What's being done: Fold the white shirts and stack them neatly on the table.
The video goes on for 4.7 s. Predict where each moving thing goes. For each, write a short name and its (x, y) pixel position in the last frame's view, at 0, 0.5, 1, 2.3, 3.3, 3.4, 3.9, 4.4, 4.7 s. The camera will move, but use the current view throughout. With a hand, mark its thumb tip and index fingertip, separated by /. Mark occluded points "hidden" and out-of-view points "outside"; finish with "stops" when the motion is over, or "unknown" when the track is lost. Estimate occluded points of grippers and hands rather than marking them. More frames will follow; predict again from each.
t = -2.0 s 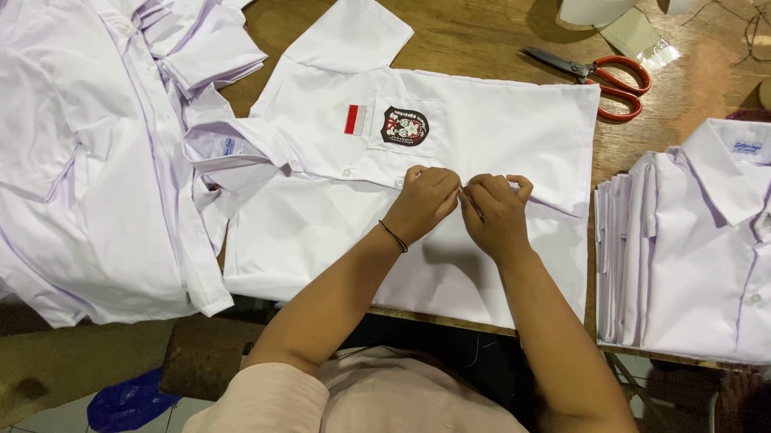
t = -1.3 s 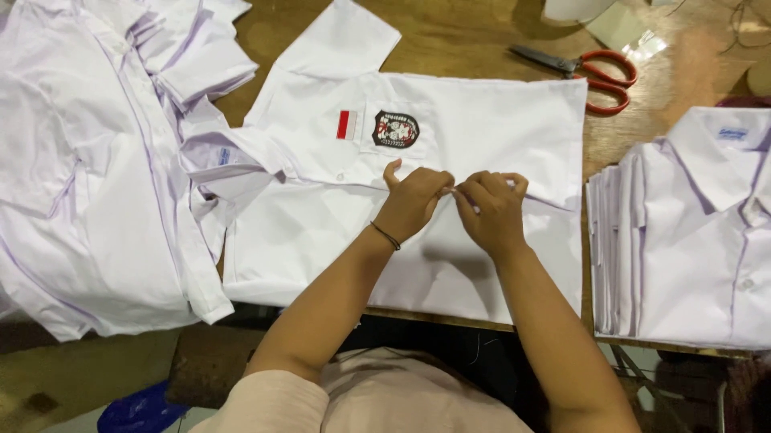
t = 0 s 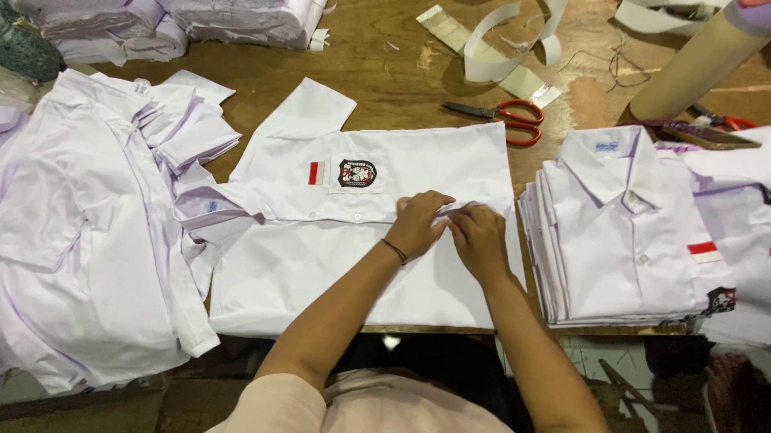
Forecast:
left hand: (444, 220)/(451, 202) (455, 206)/(451, 204) (459, 208)/(449, 211) (452, 221)/(451, 215) (452, 219)/(453, 208) (451, 219)/(452, 209) (450, 221)/(448, 218) stops

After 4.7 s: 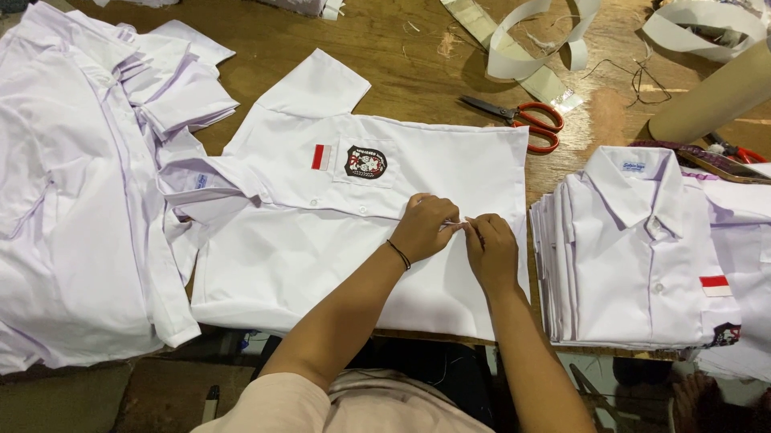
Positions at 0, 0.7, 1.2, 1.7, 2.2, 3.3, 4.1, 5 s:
left hand: (459, 228)/(455, 224) (455, 226)/(468, 215) (457, 226)/(464, 216) (459, 230)/(461, 214) (461, 229)/(457, 213) (451, 239)/(462, 217) (383, 246)/(376, 212) (361, 226)/(360, 198)
right hand: (467, 223)/(468, 228) (469, 228)/(467, 230) (468, 225)/(467, 227) (466, 226)/(466, 227) (464, 228)/(465, 230) (492, 223)/(489, 223) (514, 214)/(506, 209) (502, 217)/(530, 182)

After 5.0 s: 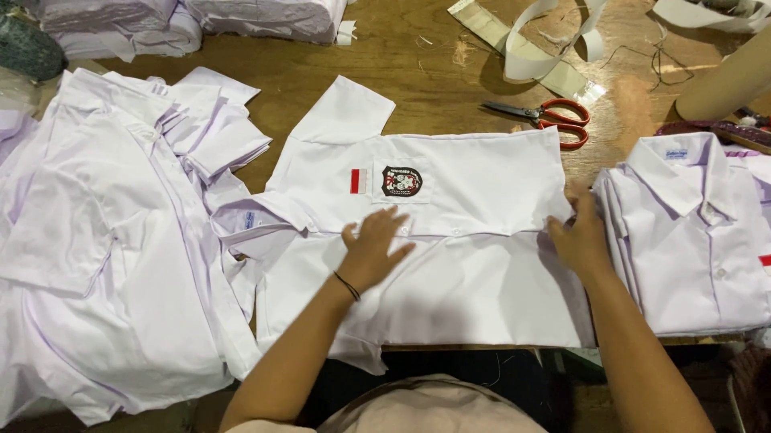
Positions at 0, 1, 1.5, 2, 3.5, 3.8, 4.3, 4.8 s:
white short-sleeved shirt with badge: (410, 232) (411, 238) (414, 219) (411, 197) stops
left hand: (412, 243)/(406, 216) (307, 139)/(282, 120) (283, 104)/(277, 110) (309, 160)/(298, 122) (316, 308)/(315, 290) (313, 309)/(314, 290) (289, 220)/(275, 197) (248, 209)/(251, 217)
right hand: (550, 217)/(574, 180) (539, 145)/(563, 135) (575, 105)/(580, 117) (505, 158)/(516, 136) (535, 190)/(533, 192) (549, 195)/(547, 186) (527, 202)/(523, 196) (535, 201)/(531, 199)

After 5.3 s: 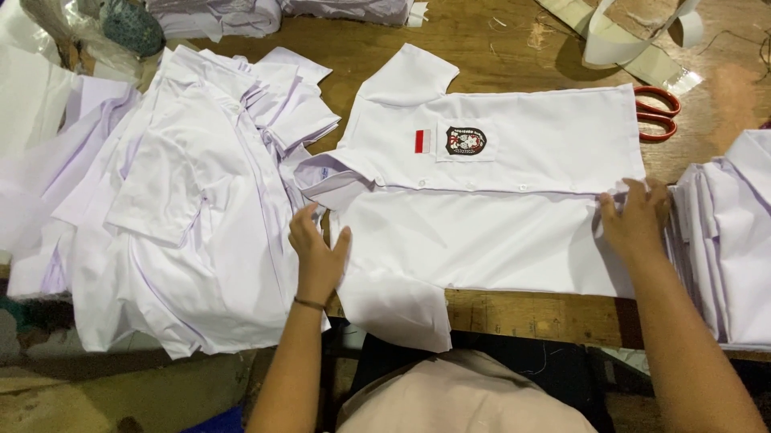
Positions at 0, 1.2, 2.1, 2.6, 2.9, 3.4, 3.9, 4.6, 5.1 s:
white short-sleeved shirt with badge: (476, 188) (474, 213) (471, 286) (491, 313) (495, 318) (494, 317) (492, 318) (496, 321) (492, 329)
left hand: (346, 232)/(318, 206) (324, 240)/(328, 231) (330, 233)/(318, 236) (374, 214)/(373, 213) (390, 225)/(392, 214) (466, 194)/(438, 169) (450, 199)/(452, 181) (456, 204)/(450, 184) (453, 210)/(458, 208)
right hand: (603, 196)/(617, 186) (667, 226)/(674, 223) (545, 219)/(557, 223) (642, 352)/(677, 367) (627, 352)/(646, 371) (477, 193)/(499, 184) (514, 206)/(496, 184) (481, 195)/(465, 184) (489, 200)/(479, 200)

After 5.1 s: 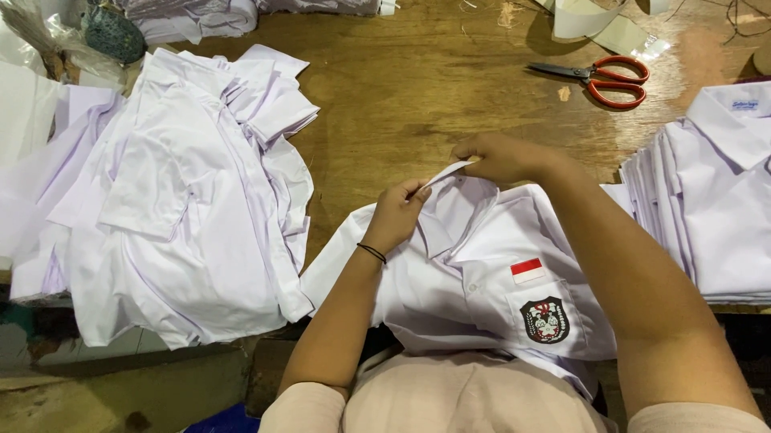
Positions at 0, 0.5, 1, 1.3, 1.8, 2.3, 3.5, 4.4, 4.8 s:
left hand: (429, 186)/(435, 185) (430, 197)/(437, 188) (430, 214)/(432, 204) (435, 217)/(438, 207) (429, 193)/(418, 181) (417, 167)/(421, 178) (444, 232)/(432, 190) (426, 216)/(427, 199) (415, 214)/(413, 208)
right hand: (463, 173)/(454, 175) (455, 176)/(458, 184) (448, 167)/(458, 173) (454, 163)/(452, 168) (441, 176)/(433, 166) (482, 185)/(478, 181) (470, 204)/(481, 192) (491, 183)/(500, 182) (481, 212)/(490, 182)

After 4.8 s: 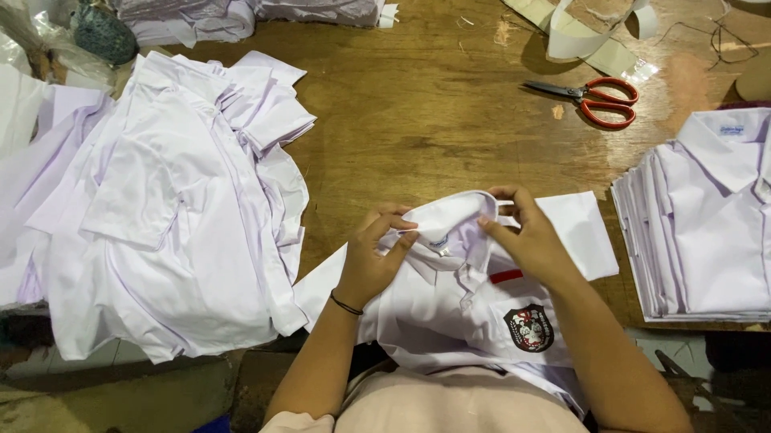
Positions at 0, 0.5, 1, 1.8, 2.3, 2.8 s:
left hand: (416, 231)/(415, 225) (465, 210)/(452, 193) (456, 200)/(448, 217) (440, 196)/(443, 210) (467, 243)/(476, 214) (450, 210)/(452, 206)
right hand: (481, 230)/(490, 200) (490, 219)/(488, 207) (492, 222)/(487, 215) (494, 230)/(481, 231) (493, 229)/(479, 213) (514, 228)/(504, 210)

